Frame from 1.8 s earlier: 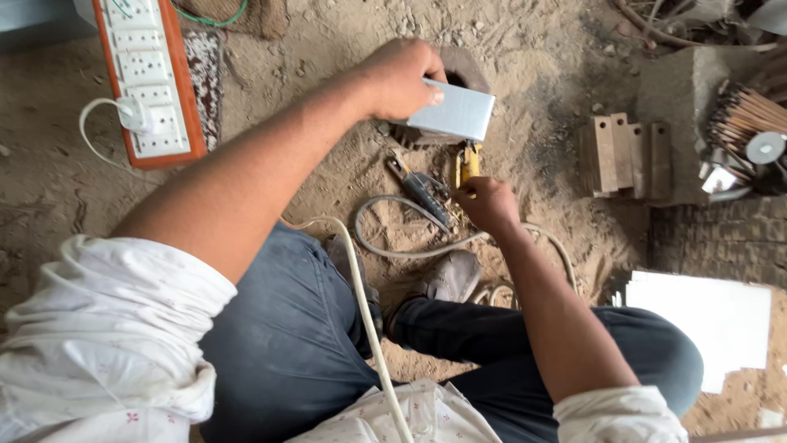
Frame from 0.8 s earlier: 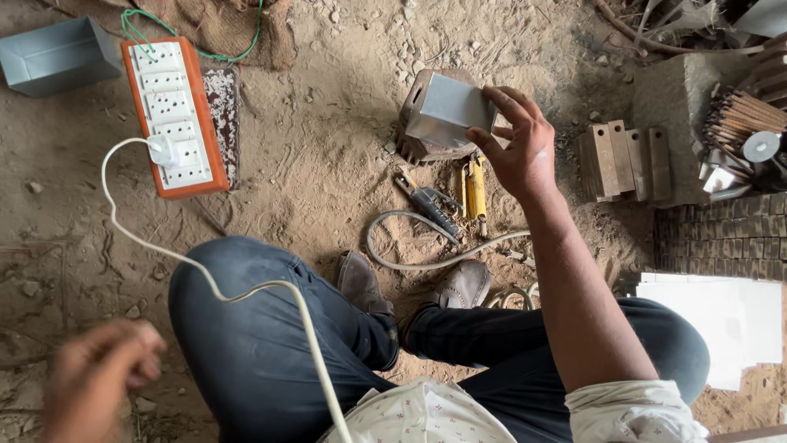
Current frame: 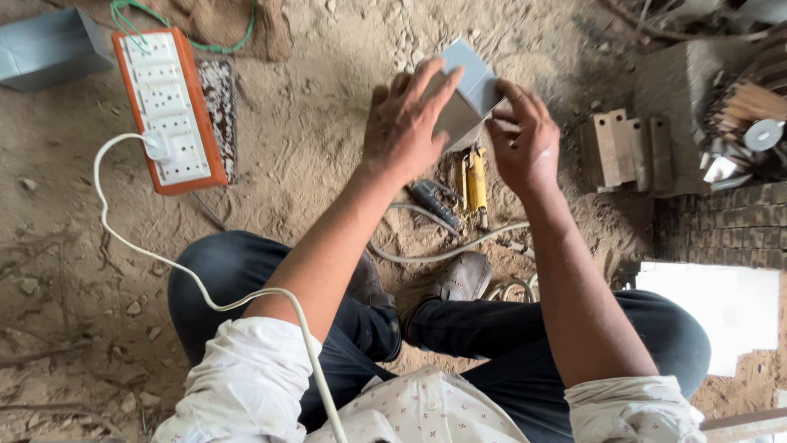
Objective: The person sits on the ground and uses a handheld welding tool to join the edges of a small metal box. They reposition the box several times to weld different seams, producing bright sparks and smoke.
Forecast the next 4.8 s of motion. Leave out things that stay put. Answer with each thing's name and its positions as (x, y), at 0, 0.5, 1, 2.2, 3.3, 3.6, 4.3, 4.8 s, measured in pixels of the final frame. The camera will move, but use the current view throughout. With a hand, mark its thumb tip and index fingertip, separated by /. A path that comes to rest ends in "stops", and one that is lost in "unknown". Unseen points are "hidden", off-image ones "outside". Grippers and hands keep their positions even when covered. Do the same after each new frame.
small silver sheet-metal box: (462, 89) (460, 104) (459, 100) (448, 103) (457, 105) stops
yellow and black welding electrode holder: (429, 202) (429, 202) (421, 195) (700, 202) (555, 107) (553, 110) (548, 109) (555, 106)
left hand: (436, 146)/(456, 72) (443, 129)/(450, 65) (447, 130)/(449, 65) (429, 124)/(430, 65) (438, 129)/(434, 68) (435, 130)/(434, 69) (437, 122)/(435, 57) (437, 123)/(434, 55)
right hand: (488, 117)/(499, 80) (496, 171)/(497, 167) (428, 206)/(437, 193) (648, 160)/(592, 138) (500, 160)/(526, 148) (496, 161)/(527, 149) stops

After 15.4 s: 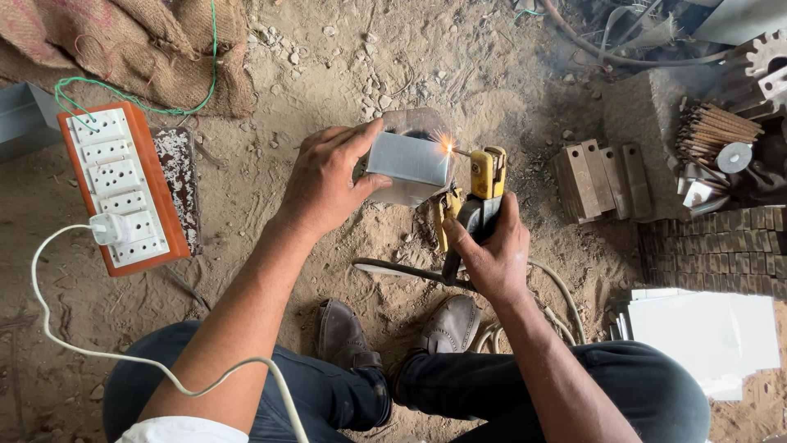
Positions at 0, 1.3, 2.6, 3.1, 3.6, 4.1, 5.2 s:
yellow and black welding electrode holder: (478, 210) (484, 211) (482, 215) (518, 209) stops
right hand: (449, 222)/(477, 205) (453, 222)/(480, 207) (456, 229)/(478, 211) (488, 215)/(517, 190) (483, 221)/(506, 205) (482, 222)/(505, 201) (482, 219)/(506, 195)

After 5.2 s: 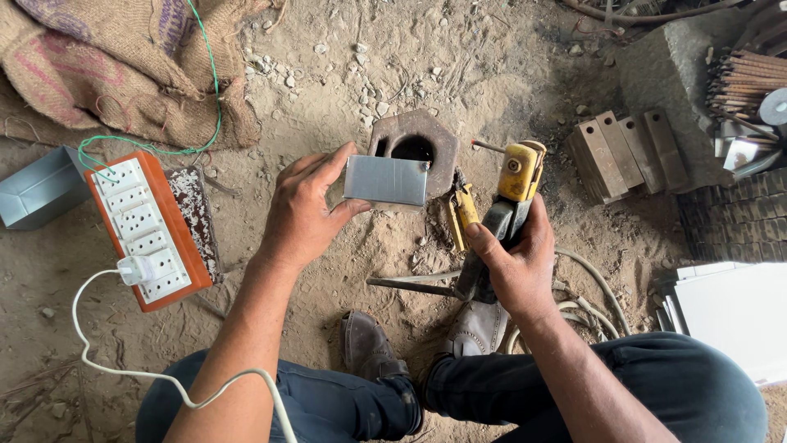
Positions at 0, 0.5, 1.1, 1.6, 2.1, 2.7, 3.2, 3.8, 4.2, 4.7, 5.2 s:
yellow and black welding electrode holder: (504, 215) (501, 217) (471, 230) (470, 227) (467, 227) (468, 226) (466, 226) (473, 225) (470, 228) stops
right hand: (471, 229)/(497, 199) (468, 230)/(495, 203) (440, 250)/(468, 230) (436, 249)/(469, 219) (437, 249)/(467, 221) stops

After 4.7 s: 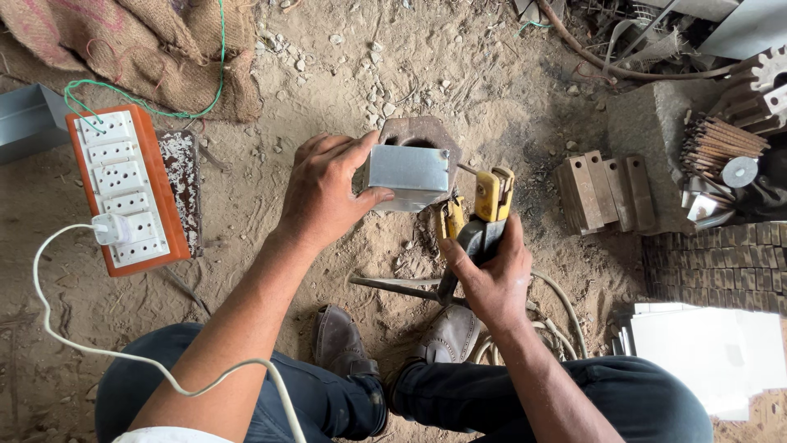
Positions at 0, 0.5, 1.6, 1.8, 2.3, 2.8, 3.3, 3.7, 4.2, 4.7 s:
yellow and black welding electrode holder: (481, 230) (475, 231) (479, 230) (477, 229) (476, 230) (504, 226) (501, 227) (485, 246) stops
right hand: (446, 243)/(479, 226) (444, 244)/(475, 226) (444, 242)/(477, 220) (442, 242)/(475, 224) (444, 244)/(474, 226) (469, 233)/(499, 223) (466, 238)/(495, 222) (452, 260)/(483, 243) stops

